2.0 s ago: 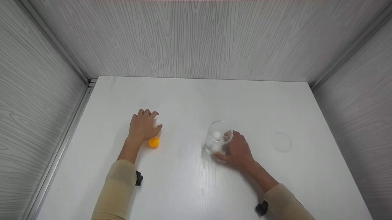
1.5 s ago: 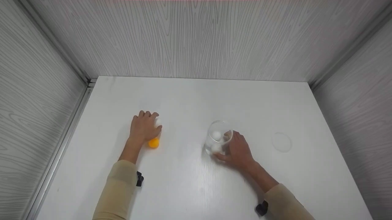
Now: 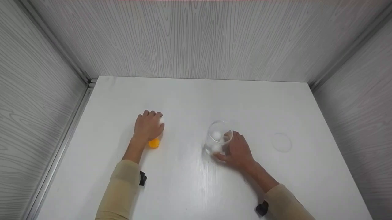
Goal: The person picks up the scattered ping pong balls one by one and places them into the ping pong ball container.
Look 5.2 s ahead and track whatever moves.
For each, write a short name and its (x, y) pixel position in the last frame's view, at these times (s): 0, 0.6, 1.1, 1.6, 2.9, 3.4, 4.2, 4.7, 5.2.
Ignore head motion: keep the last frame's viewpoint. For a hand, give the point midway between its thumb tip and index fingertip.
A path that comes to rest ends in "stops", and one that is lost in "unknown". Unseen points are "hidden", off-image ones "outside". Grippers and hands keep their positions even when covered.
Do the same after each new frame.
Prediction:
white ping pong ball: (162, 120) (168, 117) (172, 117) (177, 118) (197, 123) (202, 123) (211, 124) (216, 126) (219, 127)
left hand: (160, 117) (166, 114) (170, 115) (176, 115) (195, 120) (201, 120) (209, 121) (213, 123) (217, 124)

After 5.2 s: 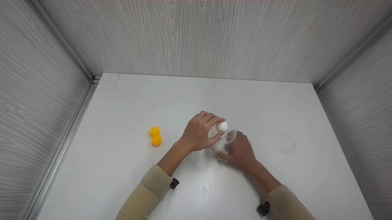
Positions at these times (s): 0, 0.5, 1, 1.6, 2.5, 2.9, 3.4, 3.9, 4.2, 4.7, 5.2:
white ping pong ball: (222, 126) (225, 127) (226, 129) hidden hidden hidden hidden (213, 142) stops
left hand: (221, 123) (224, 124) (225, 126) (227, 126) (224, 126) (221, 125) (215, 124) (205, 124) (199, 124) (189, 123) (176, 126)

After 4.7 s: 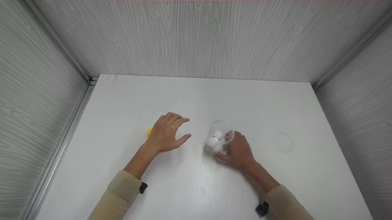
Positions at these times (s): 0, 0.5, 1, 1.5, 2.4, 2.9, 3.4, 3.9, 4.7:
left hand: (187, 124) (174, 127) (161, 129) (154, 127) (151, 128) stops

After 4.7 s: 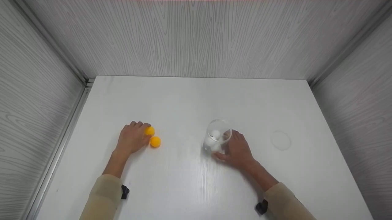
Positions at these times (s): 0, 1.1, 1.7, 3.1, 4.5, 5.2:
orange ping pong ball: (149, 131) (148, 129) (154, 125) (189, 126) (219, 127) (222, 140)
left hand: (147, 128) (146, 126) (152, 122) (187, 123) (217, 124) (220, 124)

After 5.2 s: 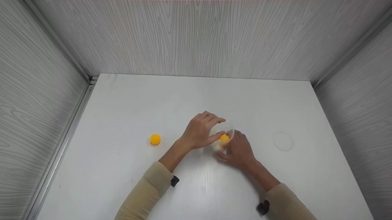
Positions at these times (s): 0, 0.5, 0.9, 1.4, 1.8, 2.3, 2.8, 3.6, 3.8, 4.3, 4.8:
left hand: (222, 123) (222, 124) (220, 124) (211, 122) (204, 123) (191, 124) (178, 126) (157, 131) (154, 132) (154, 136) (156, 137)

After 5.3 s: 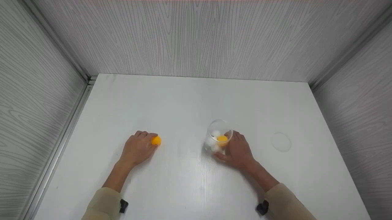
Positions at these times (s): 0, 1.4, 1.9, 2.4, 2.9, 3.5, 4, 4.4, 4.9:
orange ping pong ball: (156, 141) (167, 137) (178, 136) (189, 134) (199, 128) (211, 125) (218, 126) (219, 127) (215, 130)
left hand: (155, 138) (165, 134) (176, 134) (187, 131) (197, 125) (209, 122) (215, 124) stops

